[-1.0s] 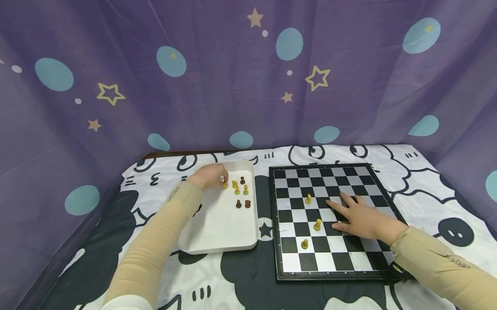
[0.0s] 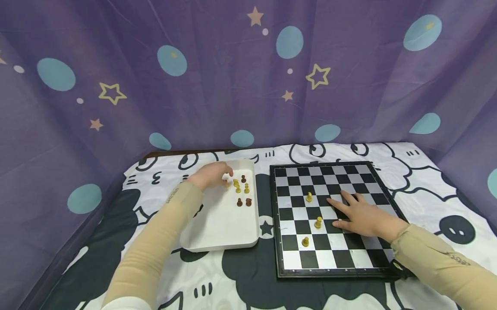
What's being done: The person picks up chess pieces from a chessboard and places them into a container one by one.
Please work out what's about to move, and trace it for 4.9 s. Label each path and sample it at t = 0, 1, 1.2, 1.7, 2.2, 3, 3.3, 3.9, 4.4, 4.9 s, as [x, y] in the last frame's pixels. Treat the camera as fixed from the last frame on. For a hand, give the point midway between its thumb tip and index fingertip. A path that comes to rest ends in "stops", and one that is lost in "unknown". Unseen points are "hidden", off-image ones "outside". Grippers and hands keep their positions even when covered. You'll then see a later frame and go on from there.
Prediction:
left hand: [225, 181] [247, 187] [251, 189] [260, 194] [273, 192] [301, 192] [304, 193] [304, 197] stops

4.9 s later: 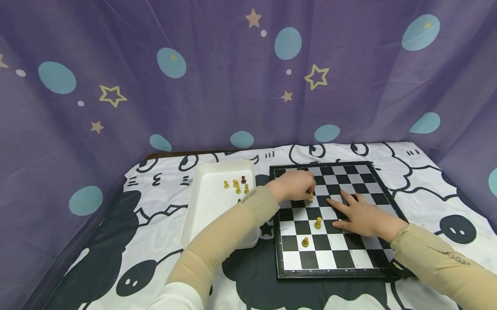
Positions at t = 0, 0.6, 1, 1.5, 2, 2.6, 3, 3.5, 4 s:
yellow chess pawn: [310, 200] [308, 199] [305, 200] [297, 206] [283, 203] [258, 193] [235, 185] [226, 185] [229, 189]
left hand: [305, 197] [302, 199] [299, 202] [291, 208] [278, 204] [252, 195] [235, 189] [225, 190] [225, 190]

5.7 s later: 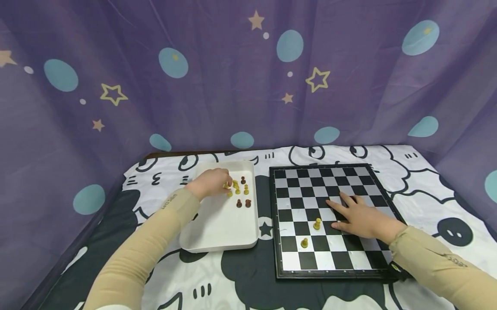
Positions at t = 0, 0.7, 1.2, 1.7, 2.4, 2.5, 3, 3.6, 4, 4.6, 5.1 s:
left hand: [225, 191] [230, 189] [238, 192] [254, 200] [283, 214] [286, 216] [299, 232] [303, 243] [299, 240] [300, 242] [301, 244]

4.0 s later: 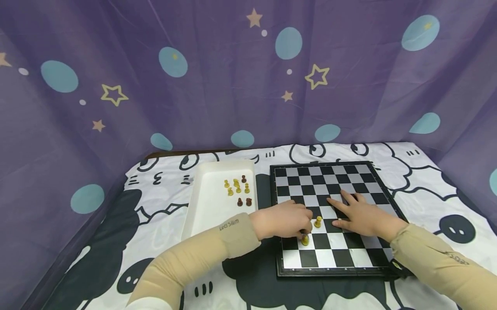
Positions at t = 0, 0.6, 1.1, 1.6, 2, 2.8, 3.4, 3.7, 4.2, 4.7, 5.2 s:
yellow chess pawn: [305, 241] [305, 240] [306, 240] [307, 238] [302, 233] [285, 222] [266, 208] [251, 202] [235, 203] [231, 203] [231, 205]
left hand: [299, 238] [300, 240] [301, 242] [302, 239] [297, 236] [280, 225] [259, 213] [246, 207] [230, 206] [225, 207] [225, 208]

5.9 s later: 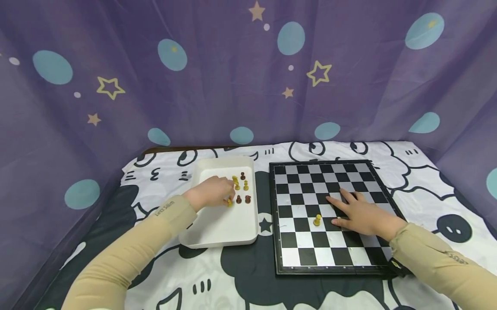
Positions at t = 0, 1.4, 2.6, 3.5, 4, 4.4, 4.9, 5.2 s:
left hand: [223, 205] [239, 202] [282, 214] [311, 219] stops

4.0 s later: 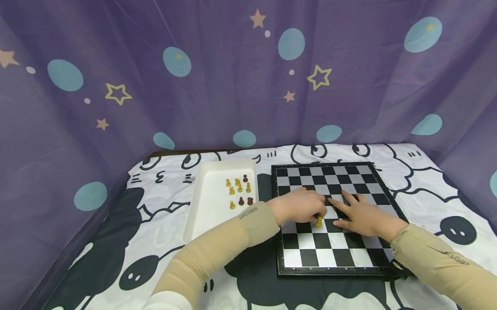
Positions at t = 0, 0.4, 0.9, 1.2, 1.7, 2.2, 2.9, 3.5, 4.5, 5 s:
taller yellow chess piece: [319, 222] [320, 223] [320, 223] [319, 223] [318, 222] [316, 221] [290, 200] [249, 186] [223, 181] [222, 183]
left hand: [313, 222] [314, 222] [314, 222] [314, 222] [313, 221] [311, 220] [284, 199] [242, 185] [216, 180] [215, 182]

